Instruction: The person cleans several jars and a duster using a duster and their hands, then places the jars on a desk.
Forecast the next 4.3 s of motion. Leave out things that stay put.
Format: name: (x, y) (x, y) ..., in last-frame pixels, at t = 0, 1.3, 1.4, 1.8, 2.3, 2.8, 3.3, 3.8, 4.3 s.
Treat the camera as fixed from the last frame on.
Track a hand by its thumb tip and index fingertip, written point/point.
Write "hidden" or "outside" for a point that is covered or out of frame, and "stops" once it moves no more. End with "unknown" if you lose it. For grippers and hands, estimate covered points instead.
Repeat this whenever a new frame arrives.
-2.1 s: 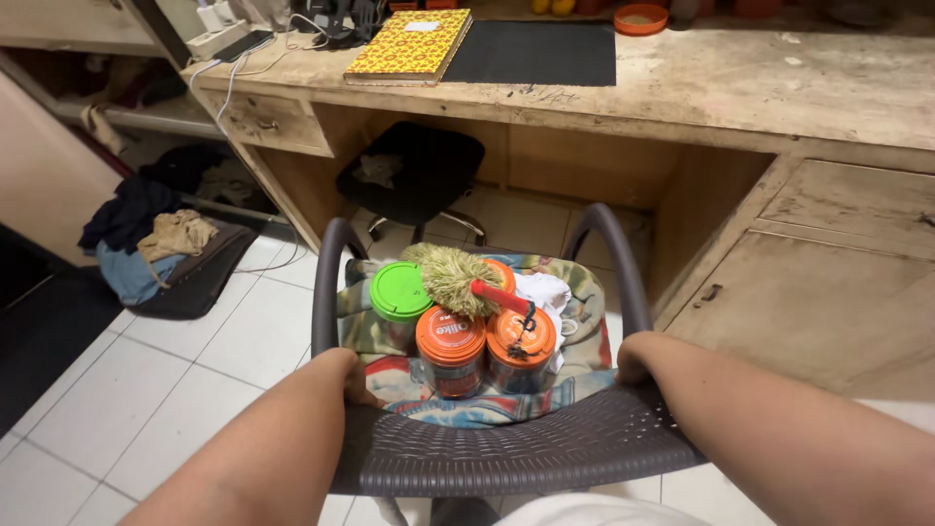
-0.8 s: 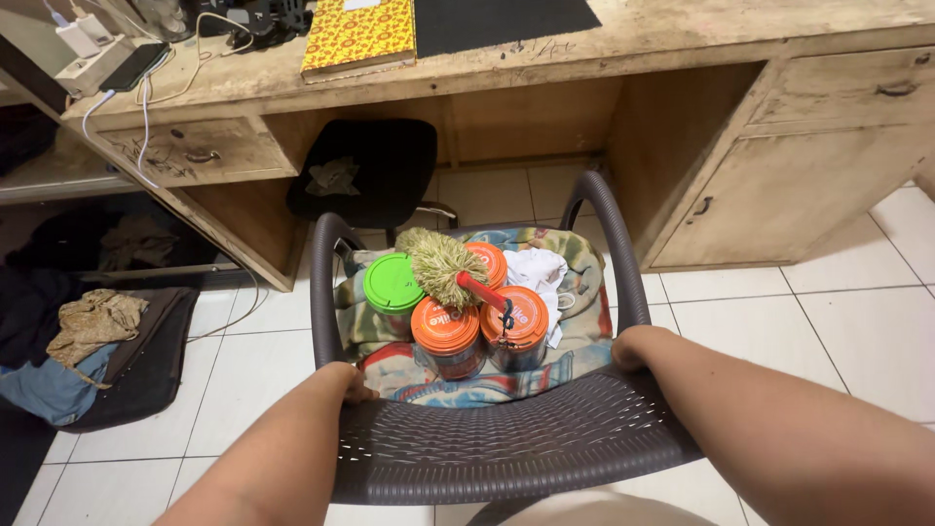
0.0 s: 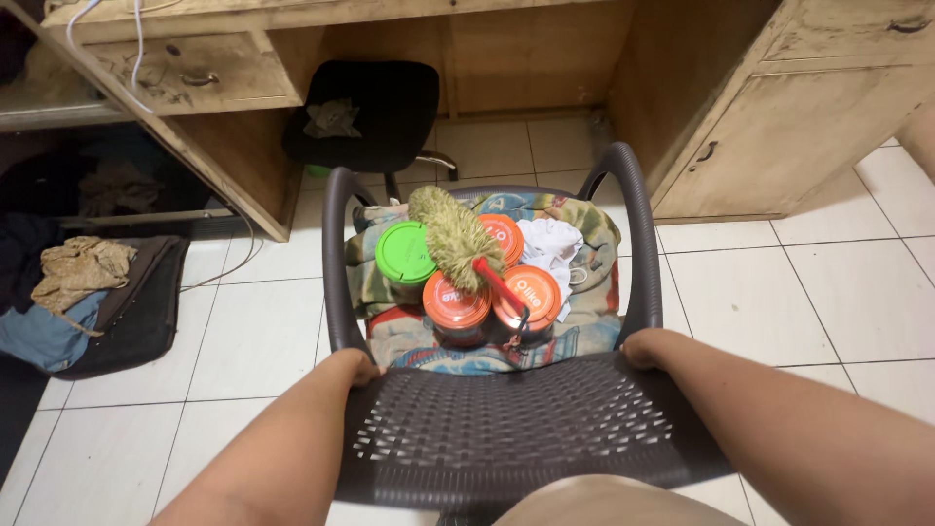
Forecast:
dark plastic armchair: (497, 358) (374, 262) stops
fluffy green duster with red handle: (459, 244) (459, 244) (459, 244) (459, 244) (459, 244) (459, 244) (459, 244) (459, 244) (411, 243)
left hand: (383, 374)/(363, 373) (346, 318)/(327, 324) (333, 312)/(316, 318) (242, 272)/(234, 286) (166, 235)/(161, 250) (208, 165)/(205, 178) (232, 136)/(232, 146) (336, 153)/(343, 158) (359, 224)/(373, 223)

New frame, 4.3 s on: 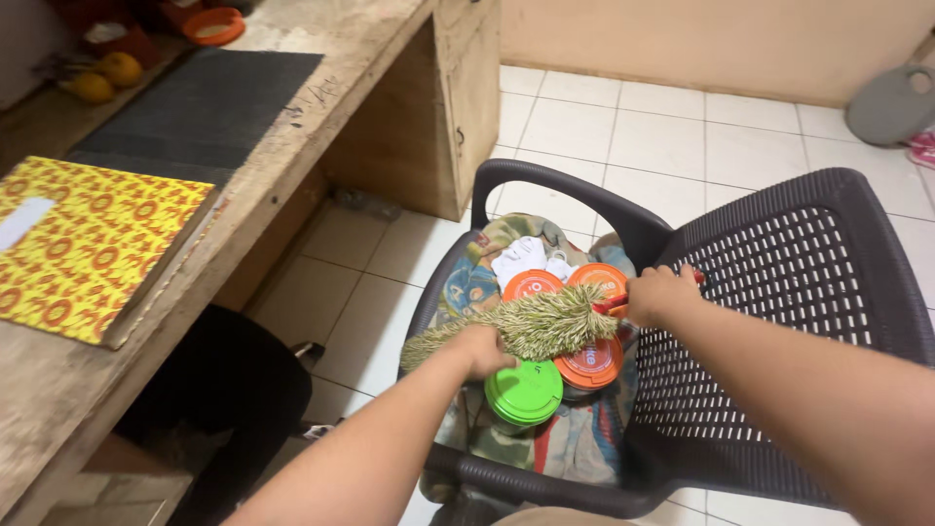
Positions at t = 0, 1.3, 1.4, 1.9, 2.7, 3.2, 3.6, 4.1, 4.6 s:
fluffy green duster with red handle: (538, 324) (535, 202) (536, 204) (542, 182) (551, 134) (555, 120) (563, 29) (571, 42) outside
clear jar with green lid: (523, 394) (487, 343) (485, 340) (428, 206) (439, 75) (464, 84) (488, 82) (463, 50) (437, 3)
left hand: (516, 368)/(499, 358) (487, 395)/(491, 300) (484, 385)/(482, 293) (442, 196)/(368, 169) (458, 62)/(367, 14) (474, 96)/(400, 3) (496, 110)/outside (510, 73)/outside (497, 54)/outside
right hand: (618, 317)/(629, 294) (611, 287)/(624, 287) (609, 290)/(617, 288) (598, 278)/(593, 279) (625, 254)/(620, 256) (605, 212)/(589, 242) (572, 99)/(560, 134) (557, 90)/(539, 124) (575, 74)/(558, 110)

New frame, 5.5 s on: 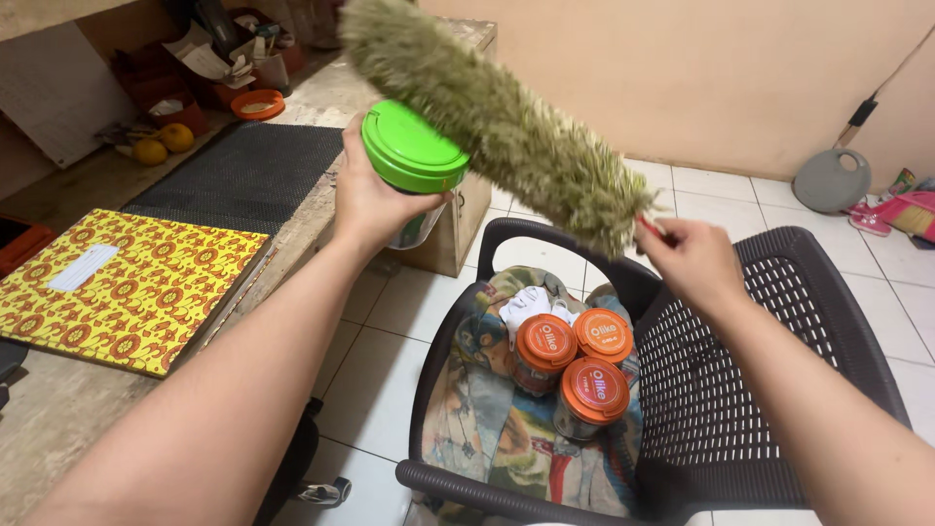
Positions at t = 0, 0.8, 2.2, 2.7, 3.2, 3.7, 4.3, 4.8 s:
fluffy green duster with red handle: (511, 134) (469, 150) (524, 157) (525, 228) (547, 129) (521, 60) (490, 70) (475, 125)
clear jar with green lid: (415, 172) (406, 181) (411, 173) (400, 135) (389, 149) (455, 166) (449, 178) (408, 156)
left hand: (447, 193)/(360, 111) (444, 190)/(374, 122) (438, 192)/(356, 109) (399, 109)/(357, 90) (371, 115)/(334, 129) (393, 123)/(460, 135) (433, 137)/(440, 157) (349, 124)/(413, 127)
right hand: (639, 233)/(649, 246) (636, 251)/(649, 261) (637, 239)/(639, 259) (616, 265)/(627, 297) (627, 235)/(616, 280) (511, 152)/(510, 174) (540, 159)/(522, 184) (566, 269)/(565, 301)

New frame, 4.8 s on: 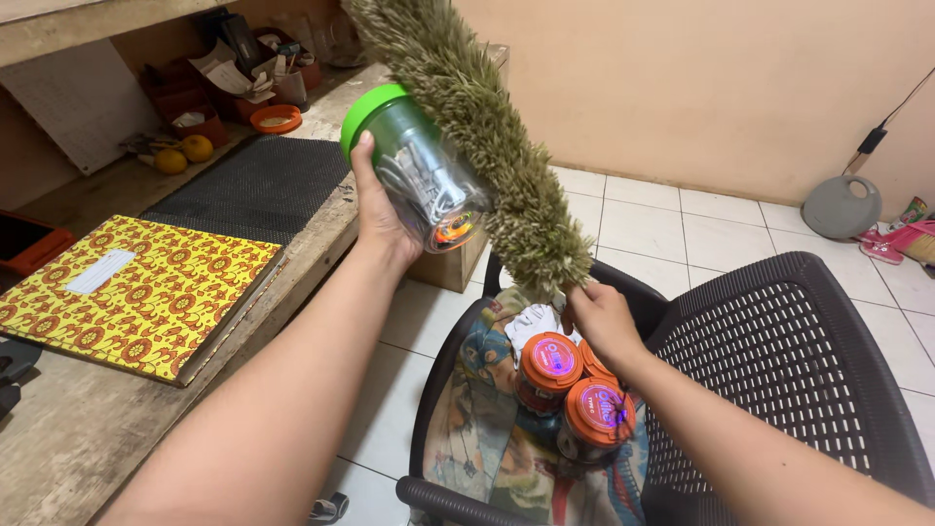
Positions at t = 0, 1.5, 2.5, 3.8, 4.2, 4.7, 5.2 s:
fluffy green duster with red handle: (482, 139) (463, 85) (458, 127) (493, 138) (500, 148) (502, 155) (511, 146)
clear jar with green lid: (416, 168) (448, 187) (404, 163) (423, 170) (395, 155) (398, 156) (402, 145)
left hand: (360, 136)/(422, 139) (441, 144)/(423, 162) (373, 131)/(425, 144) (365, 144)/(430, 150) (337, 143)/(401, 142) (371, 134)/(401, 138) (370, 127)/(408, 130)
right hand: (569, 282)/(568, 314) (510, 184)/(504, 209) (525, 238)/(512, 250) (542, 265)/(527, 290) (546, 284)/(535, 321) (519, 294)/(506, 327) (524, 281)/(511, 316)

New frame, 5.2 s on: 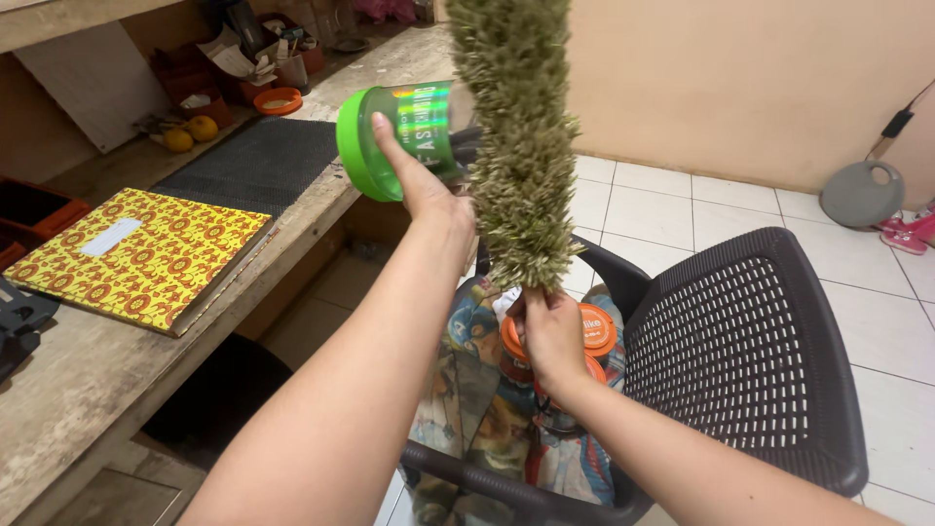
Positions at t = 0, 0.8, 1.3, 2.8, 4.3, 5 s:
fluffy green duster with red handle: (519, 139) (462, 150) (350, 180) (265, 286) (513, 221) (650, 259)
clear jar with green lid: (409, 139) (356, 214) (199, 268) (101, 362) (141, 394) (141, 394)
left hand: (376, 121)/(416, 124) (395, 183)/(310, 197) (293, 237)/(190, 242) (228, 325)/(86, 357) (487, 299)/(486, 293) (588, 358)/(580, 349)
right hand: (531, 275)/(518, 311) (503, 268)/(498, 296) (419, 295)/(419, 326) (360, 370)/(373, 403) (552, 320)/(553, 351) (673, 361)/(659, 386)

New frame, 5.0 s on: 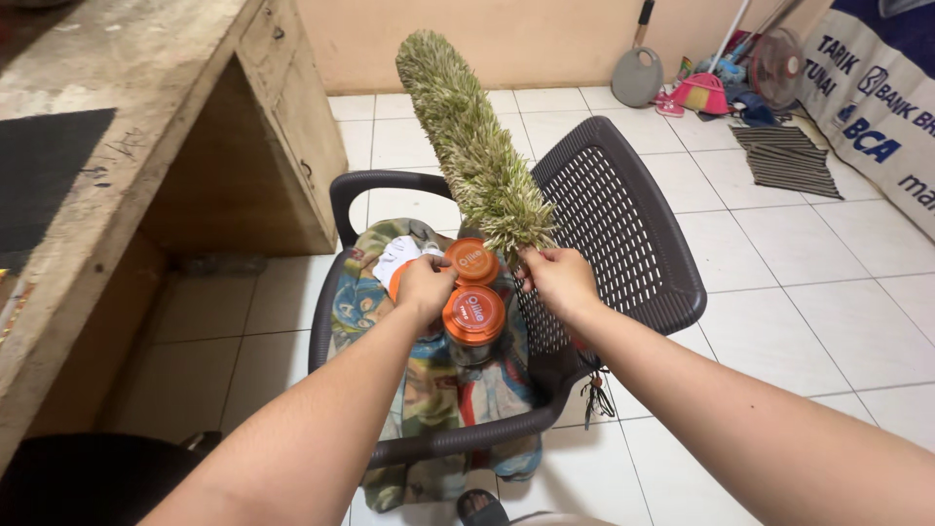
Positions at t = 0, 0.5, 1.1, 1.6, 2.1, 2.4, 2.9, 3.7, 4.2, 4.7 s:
fluffy green duster with red handle: (479, 153) (510, 155) (515, 146) (514, 150) (505, 133) (431, 95) (269, 108) (238, 107) (275, 131) (284, 130)
clear jar with orange lid: (473, 324) (473, 324) (541, 257) (543, 271) (530, 279) (439, 235) (236, 187) (179, 178) (187, 178) (195, 175)
left hand: (454, 272)/(445, 266) (496, 299)/(471, 266) (505, 314)/(491, 233) (503, 331)/(509, 252) (503, 315)/(484, 240) (441, 252)/(392, 180) (271, 162)/(147, 133) (212, 150)/(88, 123) (224, 159)/(98, 119) (234, 157)/(110, 110)
right hand: (523, 249)/(518, 276) (546, 248)/(542, 272) (553, 239)/(549, 264) (552, 241)/(547, 267) (533, 227)/(532, 254) (475, 185)/(467, 222) (409, 222)/(413, 254) (392, 237)/(408, 272) (397, 229)/(416, 267) (393, 218)/(410, 255)

